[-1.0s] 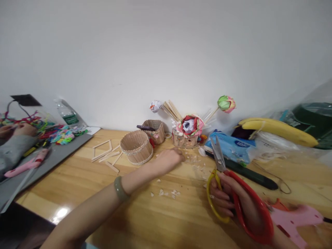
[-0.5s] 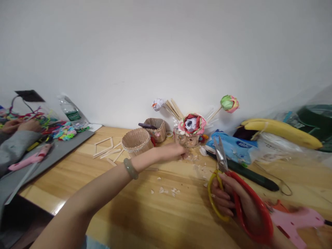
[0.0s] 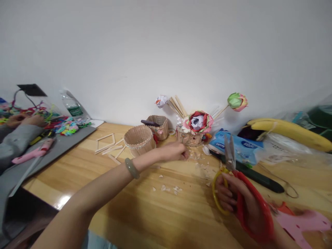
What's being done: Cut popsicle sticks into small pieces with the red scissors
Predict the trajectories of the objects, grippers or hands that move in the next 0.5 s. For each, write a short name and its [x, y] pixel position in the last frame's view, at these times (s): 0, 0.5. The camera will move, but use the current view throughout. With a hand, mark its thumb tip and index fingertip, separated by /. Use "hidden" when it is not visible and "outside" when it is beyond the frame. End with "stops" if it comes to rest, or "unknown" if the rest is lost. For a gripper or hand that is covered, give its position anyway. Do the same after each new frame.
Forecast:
left hand: [186, 160]/[187, 160] [207, 176]/[208, 175]
right hand: [220, 174]/[224, 191] [203, 179]/[212, 180]

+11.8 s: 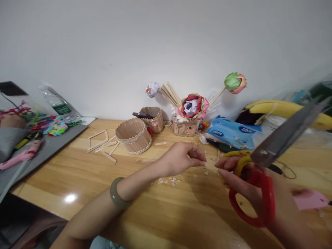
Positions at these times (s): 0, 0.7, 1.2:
left hand: [205, 166]/[205, 163] [213, 168]/[210, 167] [208, 172]/[206, 171]

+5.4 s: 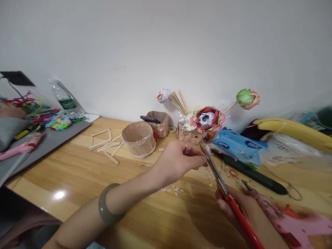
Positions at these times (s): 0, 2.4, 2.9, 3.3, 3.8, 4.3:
red and yellow scissors: [226, 195] [234, 186] [232, 186] [230, 186] stops
left hand: [207, 161]/[208, 163] [188, 171]/[190, 174] [170, 176]/[175, 182] [166, 179]/[170, 181] [170, 179]/[174, 185] [172, 181]/[176, 187]
right hand: [209, 193]/[223, 212] [220, 185]/[233, 211] unknown

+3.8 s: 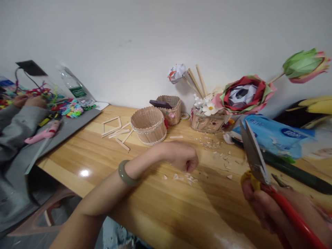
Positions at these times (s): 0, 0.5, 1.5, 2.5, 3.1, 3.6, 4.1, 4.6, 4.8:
red and yellow scissors: [264, 184] [264, 185] [265, 186] hidden hidden hidden outside outside outside
red and white paper flower on a stick: [244, 95] [244, 95] [244, 95] [244, 95] [244, 95] [252, 108] [276, 50] [289, 40] [293, 38]
left hand: [184, 168]/[188, 174] [186, 170]/[191, 177] [188, 167]/[191, 167] [181, 171]/[187, 173] [198, 168]/[198, 168] [225, 128]/[220, 112] [249, 75]/[248, 58] [253, 65]/[248, 67] [258, 67]/[257, 68]
right hand: [251, 183]/[252, 208] [246, 184]/[251, 208] [243, 188]/[251, 206] unknown

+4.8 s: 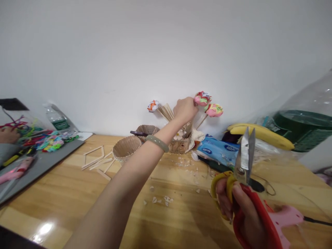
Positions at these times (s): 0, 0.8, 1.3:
red and yellow scissors: [241, 184] [245, 184] [258, 183]
left hand: [196, 109]/[197, 108] [191, 118]/[190, 108] [192, 164]/[193, 165]
right hand: [231, 181]/[221, 195] [235, 182]/[222, 194] [247, 179]/[233, 192]

